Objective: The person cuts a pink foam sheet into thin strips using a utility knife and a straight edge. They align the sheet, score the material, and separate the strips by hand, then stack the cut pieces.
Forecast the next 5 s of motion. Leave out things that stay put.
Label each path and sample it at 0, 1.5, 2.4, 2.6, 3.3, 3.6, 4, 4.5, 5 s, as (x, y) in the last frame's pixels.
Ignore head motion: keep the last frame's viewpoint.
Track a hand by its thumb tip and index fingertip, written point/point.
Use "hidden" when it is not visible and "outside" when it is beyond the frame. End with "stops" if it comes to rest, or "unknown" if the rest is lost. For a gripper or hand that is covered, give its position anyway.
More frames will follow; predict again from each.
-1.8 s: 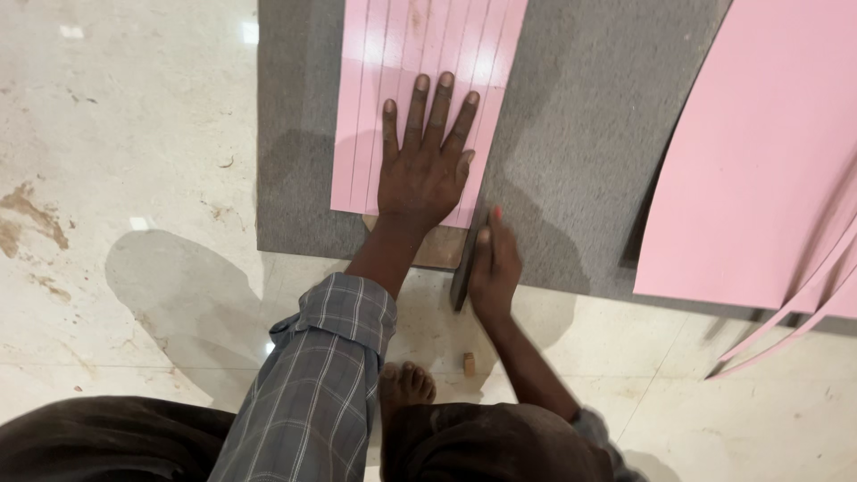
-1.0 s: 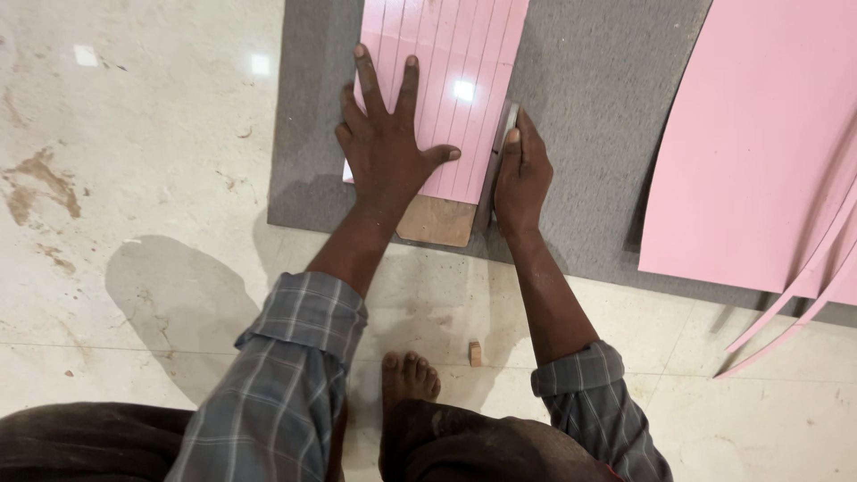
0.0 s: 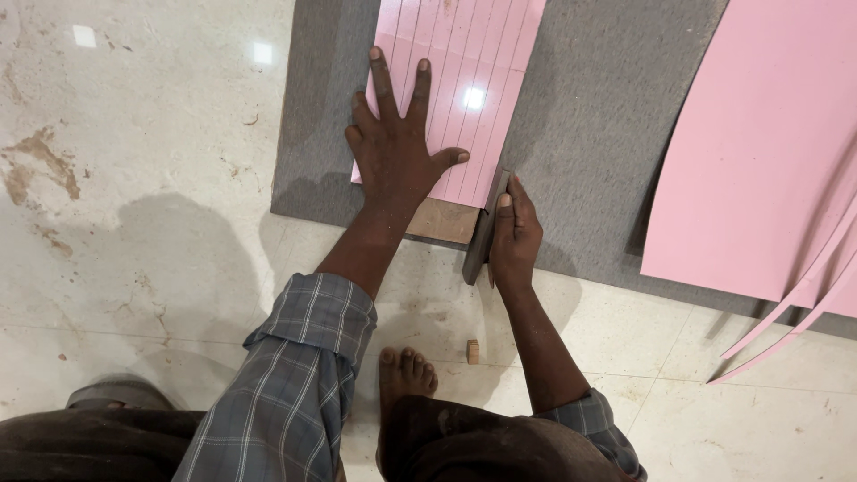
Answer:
grey sanding block with red utility knife: (487, 228) (488, 225) (486, 221) (523, 126) (484, 242) (555, 10) (535, 102) (505, 184) (498, 199)
long pink panel with scored lines: (447, 96) (449, 82) (452, 66) (451, 69) (459, 46) (459, 38) (465, 10) (466, 4) outside
left hand: (463, 159)/(419, 65) (478, 189)/(491, 76) (477, 189)/(490, 75) (476, 186)/(491, 73) (480, 187)/(481, 63) (480, 184)/(486, 66) (482, 189)/(485, 72) (484, 186)/(487, 67) (484, 183)/(489, 63)
right hand: (505, 201)/(511, 179) (510, 189)/(514, 169) (509, 185)/(514, 170) (539, 104)/(534, 93) (506, 193)/(507, 176) outside (548, 55)/(559, 34) (524, 134)/(529, 120) (522, 149)/(524, 133)

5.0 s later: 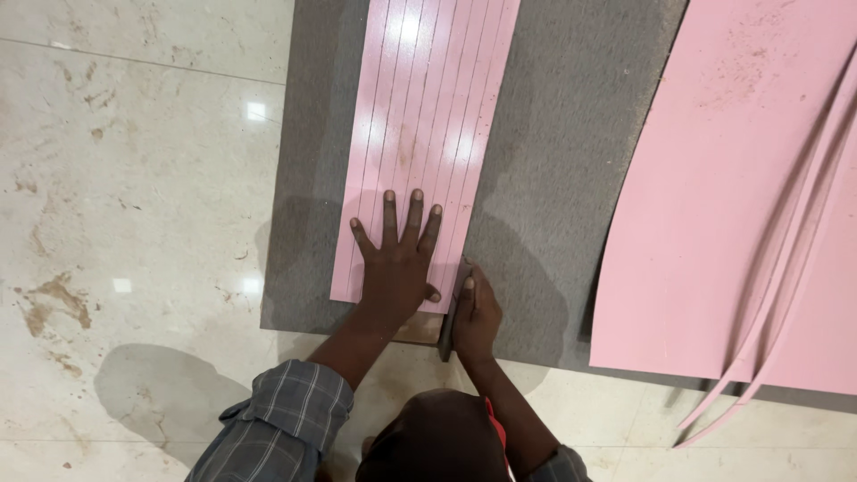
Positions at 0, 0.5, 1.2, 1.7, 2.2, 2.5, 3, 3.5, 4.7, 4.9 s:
grey sanding block with red utility knife: (455, 309) (501, 87) (480, 210) (470, 260) (469, 260) (469, 261) (507, 71) (479, 208) (485, 187) (477, 235)
long pink panel with scored lines: (420, 150) (417, 164) (416, 179) (414, 189) (420, 160) (423, 131) (430, 90) (430, 106) (427, 93) (428, 105)
left hand: (442, 296)/(438, 205) (441, 300)/(437, 209) (423, 284)/(391, 195) (415, 281)/(420, 205) (441, 236)/(465, 123) (441, 233)/(464, 119) (450, 223)/(467, 113) (448, 222)/(458, 109) (412, 67)/(363, 18) (422, 62)/(361, 4)
right hand: (472, 268)/(475, 249) (528, 33)/(522, 48) (497, 178)/(499, 157) (484, 225)/(484, 205) (483, 226)/(490, 209) (480, 235)/(486, 221) (529, 32)/(525, 27) (490, 170)/(493, 167) (499, 154)/(501, 144) (488, 202)/(492, 190)

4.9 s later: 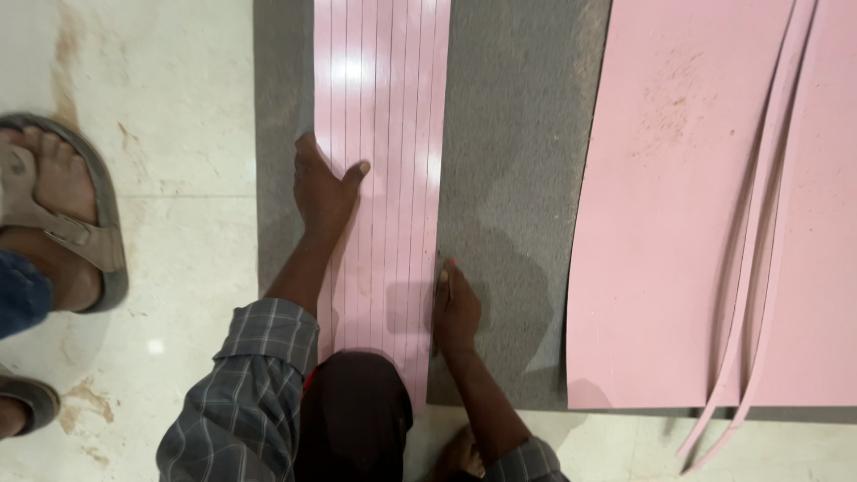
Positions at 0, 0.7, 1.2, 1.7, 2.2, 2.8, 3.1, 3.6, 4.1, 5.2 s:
grey sanding block with red utility knife: (438, 304) (442, 283) (445, 217) (444, 195) (433, 346) (444, 308) (449, 219) (434, 352) (437, 176) (445, 320)
long pink panel with scored lines: (378, 198) (376, 243) (377, 237) (378, 199) (377, 186) (377, 190) (379, 195) (381, 217) (381, 203) (381, 207)
left hand: (367, 164)/(306, 130) (367, 154)/(321, 130) (406, 170)/(382, 133) (406, 177)/(385, 134) (407, 175)/(387, 129) (406, 176)/(388, 131) (411, 180)/(389, 134) (412, 172)/(392, 132) (409, 176)/(390, 133) (404, 168)/(392, 127)
right hand: (443, 274)/(448, 260) (448, 252)/(450, 238) (456, 189)/(455, 183) (450, 165)/(458, 149) (441, 317)/(448, 295) (447, 282)/(455, 258) (456, 200)/(459, 184) (440, 317)/(447, 299) (438, 131)/(437, 145) (440, 317)/(450, 291)

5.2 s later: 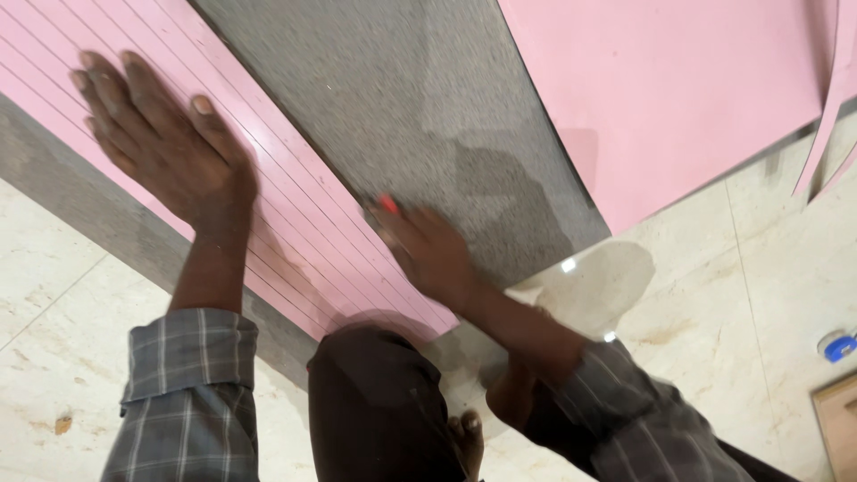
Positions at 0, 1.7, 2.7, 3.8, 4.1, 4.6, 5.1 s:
grey sanding block with red utility knife: (394, 241) hidden hidden (293, 95) (423, 293) (248, 54) (237, 54)
long pink panel with scored lines: (221, 167) (117, 75) (140, 97) (232, 196) (247, 212) (209, 183) (91, 58)
left hand: (194, 98)/(121, 55) (194, 95)/(116, 40) (203, 98)/(123, 42) (199, 94)/(123, 43) (205, 92)/(130, 50) (186, 89)/(102, 40) outside

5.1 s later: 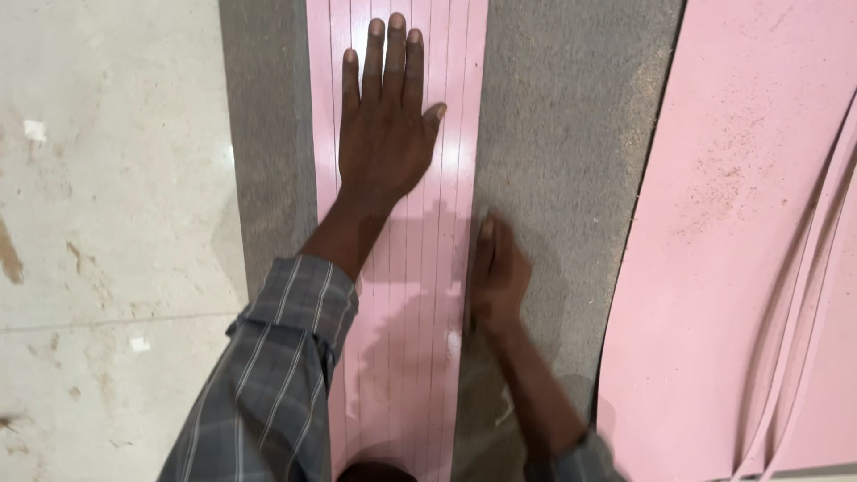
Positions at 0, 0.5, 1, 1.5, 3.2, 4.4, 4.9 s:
grey sanding block with red utility knife: (477, 274) outside (481, 228) outside outside outside outside
long pink panel with scored lines: (395, 225) (394, 150) (399, 32) outside outside outside outside
left hand: (442, 106)/(411, 39) (443, 102)/(412, 28) outside outside outside outside outside
right hand: (488, 233)/(485, 220) outside (492, 187)/(491, 173) outside outside outside outside

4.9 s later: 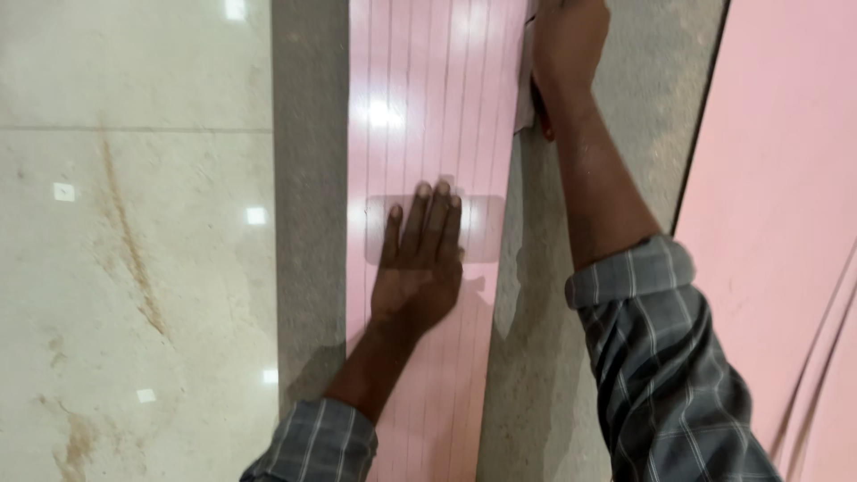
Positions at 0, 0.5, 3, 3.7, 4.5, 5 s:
grey sanding block with red utility knife: (530, 64) (485, 467) (490, 388) (516, 153) (520, 153) (522, 139)
long pink panel with scored lines: (424, 228) (419, 331) (413, 387) (428, 263) (433, 133) (441, 51)
left hand: (458, 249)/(451, 199) (461, 250)/(453, 200) (443, 241)/(430, 226) (461, 251)/(449, 200) (463, 255)/(453, 201) (482, 29)/outside
right hand: outside/(557, 13) (496, 434)/(497, 411) (504, 357)/(514, 342) (541, 99)/(529, 88) (536, 104)/(534, 95) (535, 97)/(533, 94)

